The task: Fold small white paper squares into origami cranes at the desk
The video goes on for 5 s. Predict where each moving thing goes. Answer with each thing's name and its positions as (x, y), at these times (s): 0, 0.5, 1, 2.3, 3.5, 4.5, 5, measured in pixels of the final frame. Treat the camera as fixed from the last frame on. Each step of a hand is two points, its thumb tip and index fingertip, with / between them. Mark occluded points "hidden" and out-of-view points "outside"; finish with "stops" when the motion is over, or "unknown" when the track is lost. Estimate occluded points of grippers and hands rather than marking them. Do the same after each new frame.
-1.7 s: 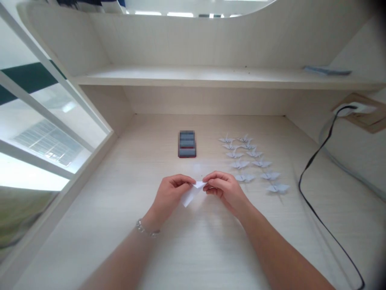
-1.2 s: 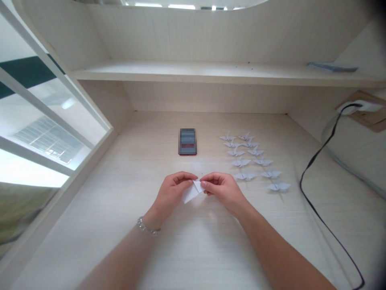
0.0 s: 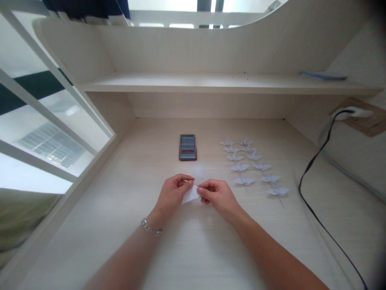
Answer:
partly folded white origami paper: (192, 194) (194, 195) (192, 198) (191, 197) (190, 196) (190, 202) (188, 202)
left hand: (195, 183)/(195, 182) (199, 190)/(197, 184) (197, 190)/(197, 190) (198, 190)/(196, 196) (195, 188)/(195, 193) (198, 191)/(198, 199) (195, 185)/(197, 201)
right hand: (197, 190)/(198, 192) (201, 189)/(199, 192) (200, 191)/(198, 195) (200, 191)/(198, 195) (208, 180)/(202, 190) (200, 193)/(203, 201) (201, 194)/(204, 201)

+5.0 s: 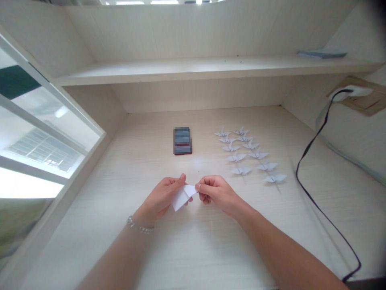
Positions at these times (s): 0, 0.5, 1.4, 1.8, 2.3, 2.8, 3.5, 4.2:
left hand: (189, 178)/(192, 194) (191, 183)/(192, 198) (188, 181)/(191, 192) (191, 183)/(190, 191) (191, 186)/(191, 192) (190, 183)/(189, 191) stops
right hand: (195, 187)/(200, 194) (194, 189)/(197, 195) (194, 187)/(199, 194) (195, 183)/(198, 192) (199, 177)/(200, 189) (197, 185)/(196, 186) stops

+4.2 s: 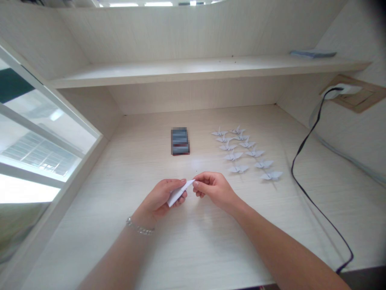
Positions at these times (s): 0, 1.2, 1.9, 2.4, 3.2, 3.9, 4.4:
partly folded white origami paper: (180, 192) (181, 200) (182, 198) (184, 195) (183, 193) (187, 194) (178, 183)
left hand: (186, 181)/(189, 191) (190, 186)/(190, 191) (190, 185)/(189, 193) (189, 184)/(190, 190) (182, 176)/(187, 191) (189, 183)/(190, 189) (176, 175)/(177, 179)
right hand: (193, 183)/(192, 184) (195, 184)/(194, 186) (194, 181)/(195, 190) (194, 183)/(196, 191) (192, 185)/(195, 193) (192, 188)/(194, 191) (201, 188)/(201, 190)

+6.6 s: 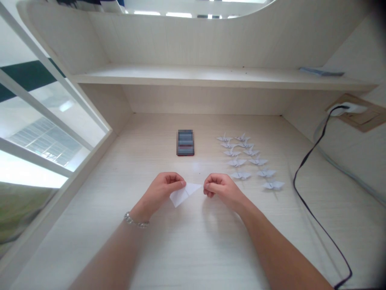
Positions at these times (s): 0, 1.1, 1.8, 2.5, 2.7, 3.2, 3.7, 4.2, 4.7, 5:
partly folded white origami paper: (185, 193) (194, 187) (193, 191) (192, 192) (192, 191) (191, 192) (190, 193) (193, 190) (193, 189) (193, 185)
left hand: (186, 183)/(185, 187) (192, 184)/(193, 184) (191, 185)/(193, 184) (193, 185)/(192, 180) (193, 184)/(191, 178) (193, 184)/(191, 179) (193, 185)/(190, 181) (194, 185)/(190, 178) (193, 184)/(190, 180) (194, 186)/(192, 182)
right hand: (206, 186)/(205, 189) (200, 180)/(200, 176) (200, 183)/(197, 186) (198, 187)/(195, 186) (198, 187)/(196, 186) (196, 187)/(194, 186) (195, 189)/(195, 188) (198, 187)/(194, 186) stops

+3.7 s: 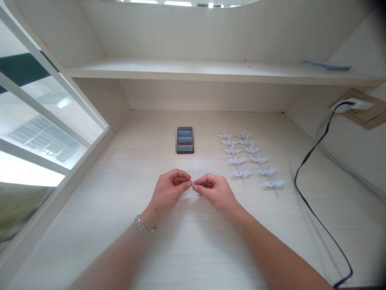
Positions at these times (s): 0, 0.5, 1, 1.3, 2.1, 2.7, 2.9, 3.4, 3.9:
partly folded white origami paper: (189, 192) (192, 189) (193, 188) (193, 184) (193, 184) (191, 189) (191, 189) (191, 183) (189, 182)

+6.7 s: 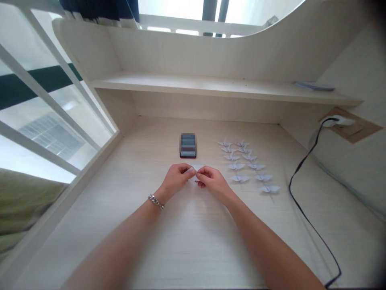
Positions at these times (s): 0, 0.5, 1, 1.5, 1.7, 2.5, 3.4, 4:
partly folded white origami paper: (194, 175) (191, 173) (191, 177) (194, 189) (195, 187) (199, 179) (186, 174) (194, 175)
left hand: (197, 172)/(195, 177) (192, 170)/(190, 174) (190, 170)/(190, 174) (193, 183)/(195, 187) (190, 185)/(193, 188) (187, 179)/(188, 181) (182, 167)/(182, 170) (192, 174)/(190, 175)

